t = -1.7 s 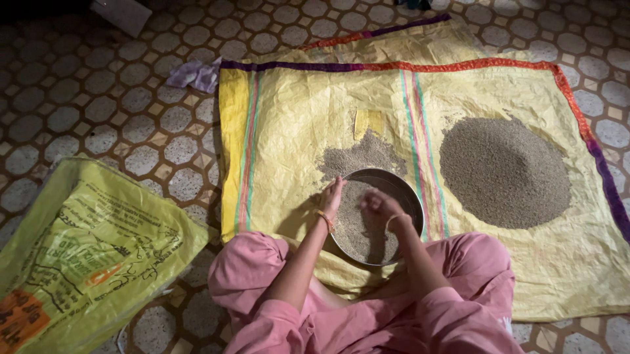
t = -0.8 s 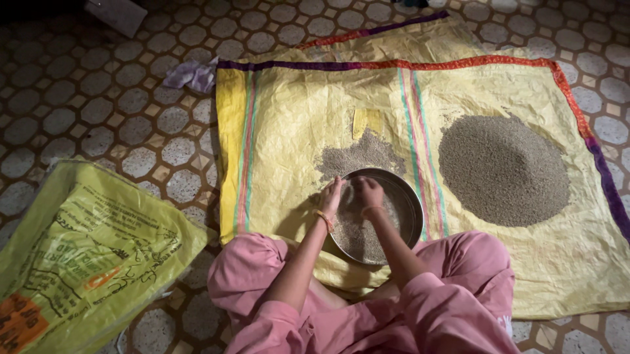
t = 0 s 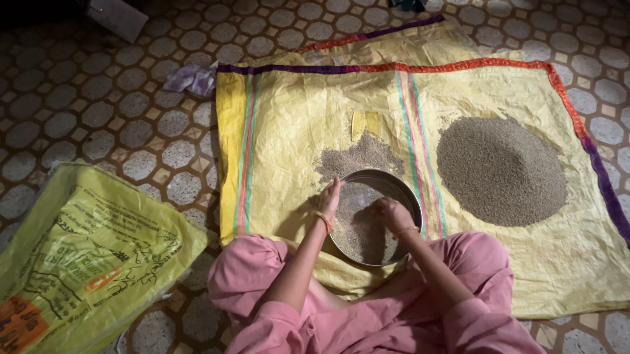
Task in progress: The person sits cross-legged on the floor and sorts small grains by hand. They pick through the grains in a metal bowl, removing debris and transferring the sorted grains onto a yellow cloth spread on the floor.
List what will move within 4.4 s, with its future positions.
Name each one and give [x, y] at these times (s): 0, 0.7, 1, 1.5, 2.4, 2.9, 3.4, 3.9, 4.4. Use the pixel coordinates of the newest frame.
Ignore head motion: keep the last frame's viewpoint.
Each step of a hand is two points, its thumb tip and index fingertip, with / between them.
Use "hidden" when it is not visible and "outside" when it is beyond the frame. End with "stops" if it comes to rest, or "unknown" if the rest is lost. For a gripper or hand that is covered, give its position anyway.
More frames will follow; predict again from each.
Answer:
round metal sieve bowl: [374, 217] [379, 213] [382, 205] [388, 197] [377, 187] [380, 198] [381, 184] stops
left hand: [335, 177]/[344, 182] [329, 177]/[330, 177] [335, 185]/[331, 185] [324, 193]/[318, 193] [343, 200]/[337, 186] [317, 181]/[318, 175] [309, 191]/[314, 179] [304, 190]/[308, 184] [306, 192]/[310, 186]
right hand: [377, 209]/[372, 203] [423, 202]/[424, 196] [423, 199]/[423, 191] [430, 201]/[431, 193] [413, 214]/[417, 201] [427, 198]/[422, 197] stops

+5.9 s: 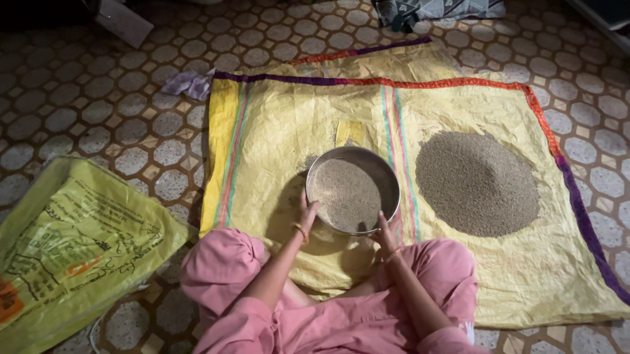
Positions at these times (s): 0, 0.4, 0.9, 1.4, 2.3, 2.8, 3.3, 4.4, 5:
round metal sieve bowl: [352, 191] [345, 216] [357, 196] [348, 204] [345, 206] [345, 220] [349, 230] [357, 204] [356, 209]
left hand: [321, 200]/[306, 184] [306, 190]/[306, 178] [273, 187]/[283, 178] [281, 190]/[291, 184] [294, 186]/[303, 184] [307, 191]/[308, 186] [320, 197]/[322, 190] [318, 194]/[323, 202] [319, 200]/[320, 194]
right hand: [382, 215]/[390, 212] [392, 211]/[395, 204] [398, 212]/[399, 208] [395, 214]/[391, 215] [385, 212]/[384, 207] [385, 217]/[390, 212] [401, 220]/[399, 214] [422, 214]/[402, 206] [397, 221]/[400, 214]

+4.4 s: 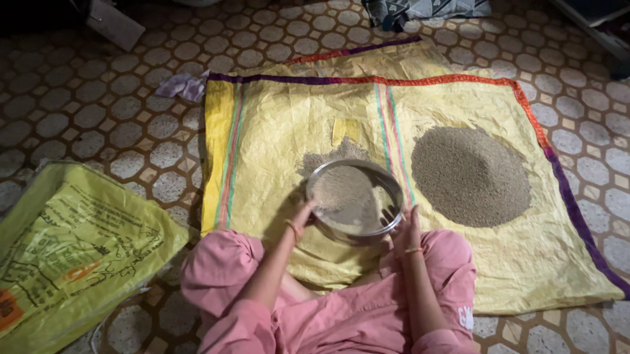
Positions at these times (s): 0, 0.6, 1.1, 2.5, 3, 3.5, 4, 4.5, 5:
round metal sieve bowl: [354, 200] [353, 205] [340, 220] [349, 224] stops
left hand: [316, 192]/[320, 199] [316, 197]/[317, 192] [307, 189]/[309, 186] [316, 194]/[315, 185] [316, 194]/[315, 185] [316, 194]/[313, 188] [324, 205]/[316, 195] [318, 190]/[316, 206] [322, 190]/[320, 190]
right hand: [418, 208]/[398, 201] [394, 216]/[396, 208] [384, 222]/[386, 216] [338, 236]/[331, 243] [348, 223]/[340, 226] [335, 240]/[331, 249] [342, 227]/[336, 231] [329, 220]/[322, 224] [351, 212]/[352, 210]

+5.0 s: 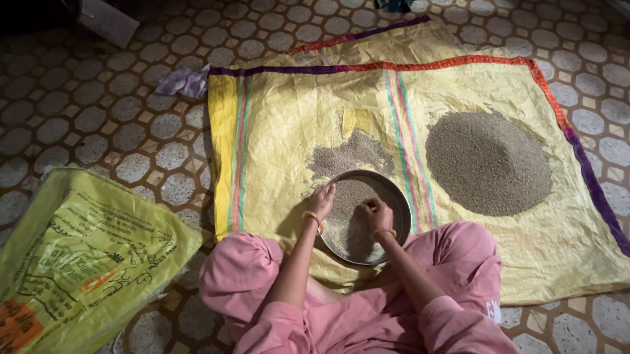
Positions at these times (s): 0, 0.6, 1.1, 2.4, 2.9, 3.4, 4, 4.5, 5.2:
right hand: [364, 205]/[365, 203] [360, 206]/[361, 204] [358, 205]/[359, 202] [376, 207]/[376, 211] [365, 218]/[364, 215] [356, 218]/[355, 220] [358, 217]/[362, 216] [462, 209]/[457, 212] [355, 199]/[346, 198]

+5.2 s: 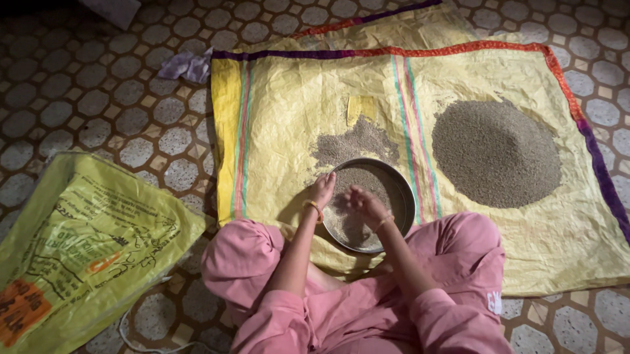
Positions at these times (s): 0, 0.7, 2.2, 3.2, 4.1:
left hand: [333, 172]/[332, 184] [332, 172]/[332, 174] [334, 173]/[334, 181] [334, 175]/[331, 187] [331, 181]/[330, 199]
right hand: [358, 190]/[348, 188] [337, 189]/[330, 191] [361, 214]/[358, 217] [556, 129]/[482, 109] outside

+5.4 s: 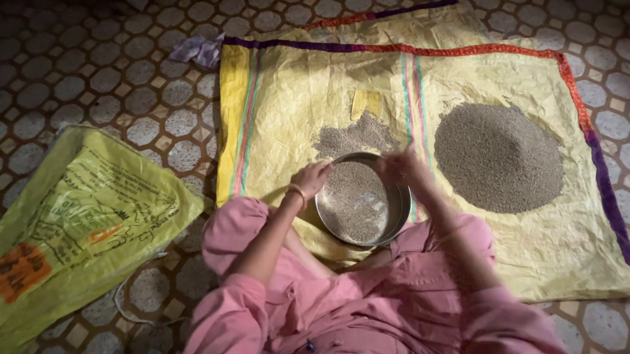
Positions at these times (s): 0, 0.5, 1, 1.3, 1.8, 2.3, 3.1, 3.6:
left hand: [331, 167]/[324, 161] [337, 165]/[331, 166] [337, 164]/[332, 165] [340, 166]/[335, 167] [332, 166]/[327, 174] [307, 231]/[303, 223] [319, 206]/[303, 203] [321, 186]/[311, 192]
right hand: [411, 143]/[381, 171] [359, 186]/[348, 197] [343, 178]/[336, 186] [347, 210]/[345, 216] [385, 183]/[374, 187] stops

